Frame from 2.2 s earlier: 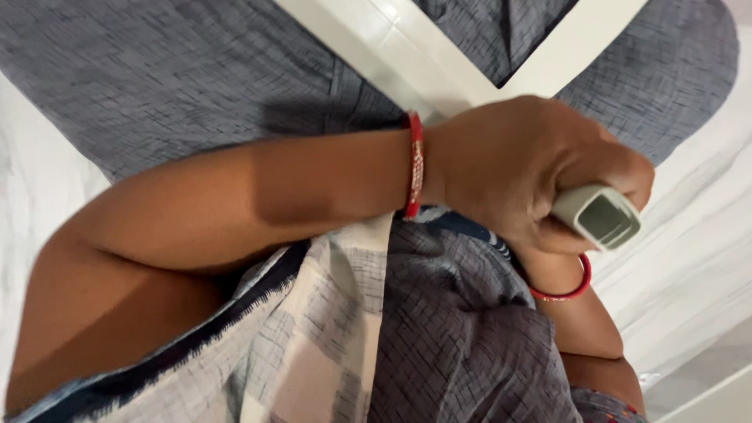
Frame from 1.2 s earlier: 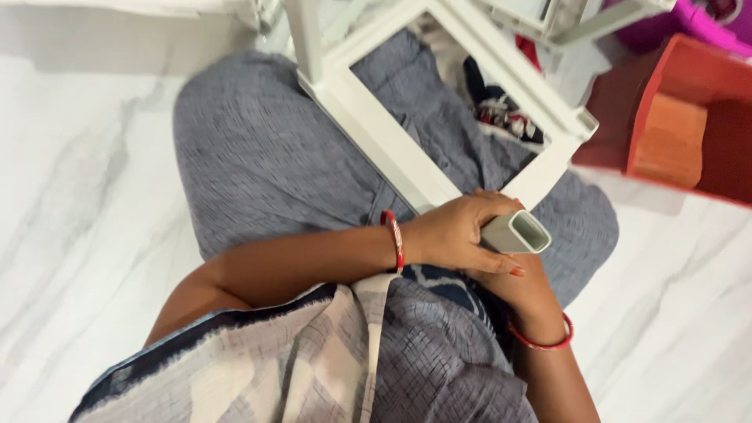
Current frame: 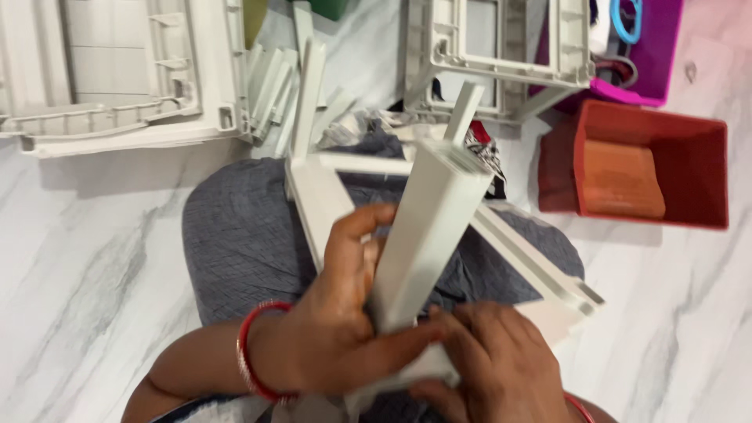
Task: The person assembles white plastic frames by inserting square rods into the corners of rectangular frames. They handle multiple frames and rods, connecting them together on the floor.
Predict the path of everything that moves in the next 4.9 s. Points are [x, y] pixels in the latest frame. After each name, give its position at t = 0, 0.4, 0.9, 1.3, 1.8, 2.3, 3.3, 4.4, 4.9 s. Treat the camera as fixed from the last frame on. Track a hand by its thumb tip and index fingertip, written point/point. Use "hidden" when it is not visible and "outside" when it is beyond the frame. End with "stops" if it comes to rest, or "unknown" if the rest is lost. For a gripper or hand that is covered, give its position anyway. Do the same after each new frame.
white rectangular frame with legs: [458, 253] [464, 183] [446, 197] [444, 184] [448, 182] [437, 196] [417, 216] [401, 194] [421, 191]
white square rod: [425, 235] [423, 185] [379, 179] [386, 189] [390, 186] [359, 177] [308, 169] [296, 158] [318, 155]
white square rod: hidden hidden hidden [315, 79] [331, 33] [383, 149] [555, 270] [536, 242] [532, 242]
left hand: [429, 332]/[395, 209] [413, 229]/[410, 159] [348, 141]/[358, 134] [333, 83]/[322, 59] [327, 65]/[325, 47] [338, 210]/[333, 180] [396, 309]/[412, 271] [554, 278]/[551, 218] [552, 258]/[543, 234]
right hand: [412, 386]/[434, 308] [392, 271]/[427, 236] [378, 274]/[400, 228] [394, 274]/[397, 230] [398, 270]/[400, 226] [438, 266]/[449, 219] [518, 288]/[541, 246] [482, 286]/[483, 279] [483, 282]/[493, 262]

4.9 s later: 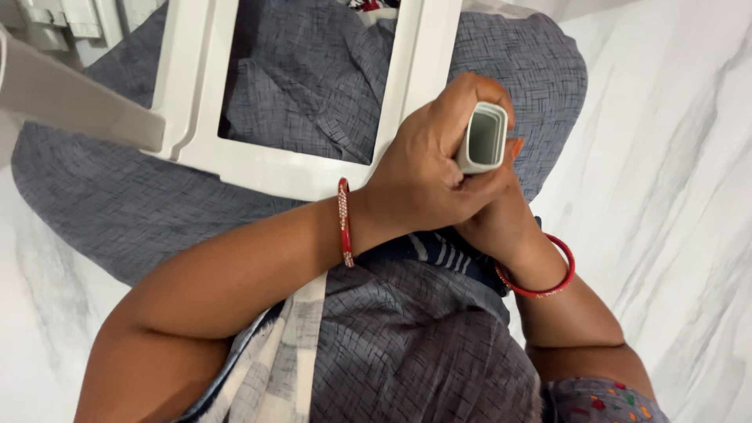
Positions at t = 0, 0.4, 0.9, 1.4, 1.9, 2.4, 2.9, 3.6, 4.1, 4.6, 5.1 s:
white rectangular frame with legs: [305, 82] [307, 78] [359, 67] [372, 97] [304, 127] [234, 198] [280, 252] [316, 129] [329, 121] [318, 112] [324, 108]
white square rod: [76, 96] [132, 117] [132, 85] [74, 82] outside outside outside outside outside outside outside
white square rod: [482, 139] [492, 210] [445, 170] [385, 179] [366, 199] [213, 291] [113, 342] [162, 176] [171, 184] [142, 187] [141, 188]
left hand: [517, 158]/[498, 121] [522, 213]/[526, 175] [492, 185]/[486, 154] [439, 204]/[428, 181] [407, 237]/[395, 227] [278, 340]/[272, 306] [219, 374]/[195, 333] [236, 210]/[206, 174] [253, 228]/[238, 204] [229, 226]/[223, 196] [226, 217]/[218, 201]
right hand: [435, 191]/[443, 160] [458, 204]/[449, 180] [427, 197]/[437, 161] [411, 197]/[408, 162] [400, 206]/[388, 163] [366, 226]/[322, 160] [381, 318]/[351, 228] [363, 232]/[358, 151] [363, 237]/[354, 161] outside outside

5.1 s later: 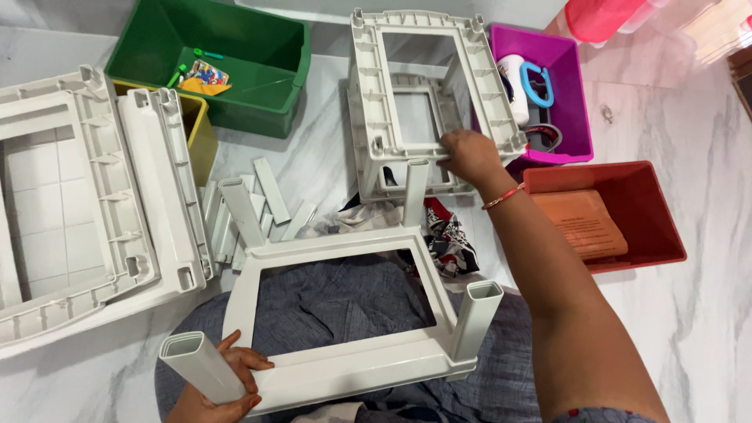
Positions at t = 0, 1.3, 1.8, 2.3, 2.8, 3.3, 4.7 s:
white rectangular frame with legs: [347, 311] [355, 311] [315, 310] [322, 314] [335, 331] [356, 343] [340, 339]
white square rod: [242, 214] [260, 211] [229, 210] [239, 213] [256, 223] [259, 239] [237, 224]
white square rod: [202, 367] [218, 329] [176, 322] [191, 332] [201, 364] [210, 375] [181, 420]
assembled white two-frame rack: [429, 100] outside outside outside outside [701, 359] [647, 329]
left hand: [257, 397]/[255, 382] [264, 376]/[257, 364] [245, 358]/[239, 351] [245, 366]/[241, 358] [254, 403]/[244, 391] [264, 420]/[262, 412] outside/[234, 405]
right hand: [443, 162]/[447, 150] outside outside outside outside [728, 369]/outside [399, 222]/[388, 190]

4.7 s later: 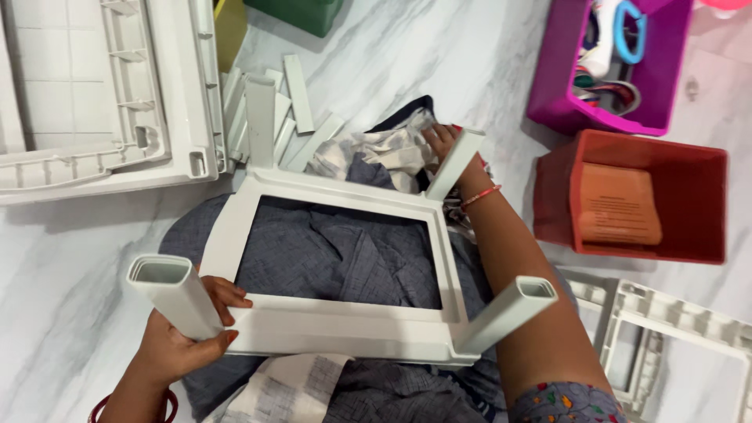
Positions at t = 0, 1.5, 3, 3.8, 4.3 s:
white rectangular frame with legs: [341, 264] [332, 256] [422, 87] [410, 77] [415, 84]
white square rod: [261, 121] [266, 42] outside outside [375, 2]
white square rod: [176, 296] [162, 277] [347, 105] [340, 99] [341, 108]
left hand: [232, 333]/[228, 296] [212, 302]/[210, 270] [359, 132]/[337, 112] [356, 114]/[343, 104] [356, 123]/[339, 114]
right hand: [428, 166]/[425, 129] [448, 195]/[446, 178] [476, 175]/[485, 165] [578, 85]/[609, 58] [536, 107]/[546, 103]

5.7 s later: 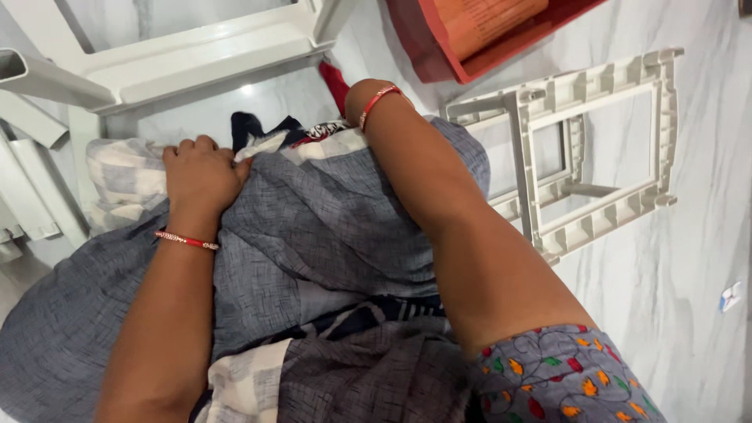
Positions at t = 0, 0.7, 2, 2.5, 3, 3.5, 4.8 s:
left hand: [249, 162]/[229, 161] [232, 187]/[216, 171] [228, 180]/[216, 170] [223, 183]/[211, 171] [101, 229]/[79, 210] outside outside
right hand: [370, 123]/[376, 122] [350, 116]/[363, 102] [280, 127]/[286, 115] [278, 130]/[283, 120] [270, 145]/[274, 135] [281, 150]/[279, 141] [174, 208]/[167, 190]

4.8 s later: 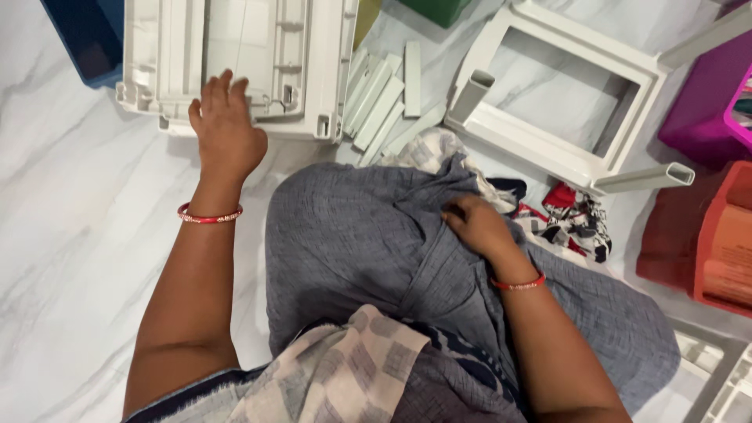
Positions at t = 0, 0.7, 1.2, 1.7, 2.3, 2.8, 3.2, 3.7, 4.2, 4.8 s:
white rectangular frame: [211, 56] [210, 54] [159, 14] [397, 107] [416, 183] [488, 104] [518, 102] [695, 57] [636, 39] [586, 52]
left hand: [247, 125]/[244, 79] [236, 110]/[248, 100] [169, 55]/[179, 52] [310, 214]/[311, 190] [260, 161]/[309, 144] [342, 196]/[332, 138] [371, 168]/[369, 148] [488, 123]/[488, 112] [460, 112]/[464, 96] [481, 123]/[481, 106]
right hand: [445, 218]/[447, 206] [445, 221]/[448, 210] [443, 217]/[446, 208] [525, 175]/[522, 166] [535, 184]/[541, 163] [577, 173]/[591, 163] [591, 183]/[626, 169] [565, 202]/[619, 151] [576, 160]/[600, 91] [570, 148]/[589, 81]

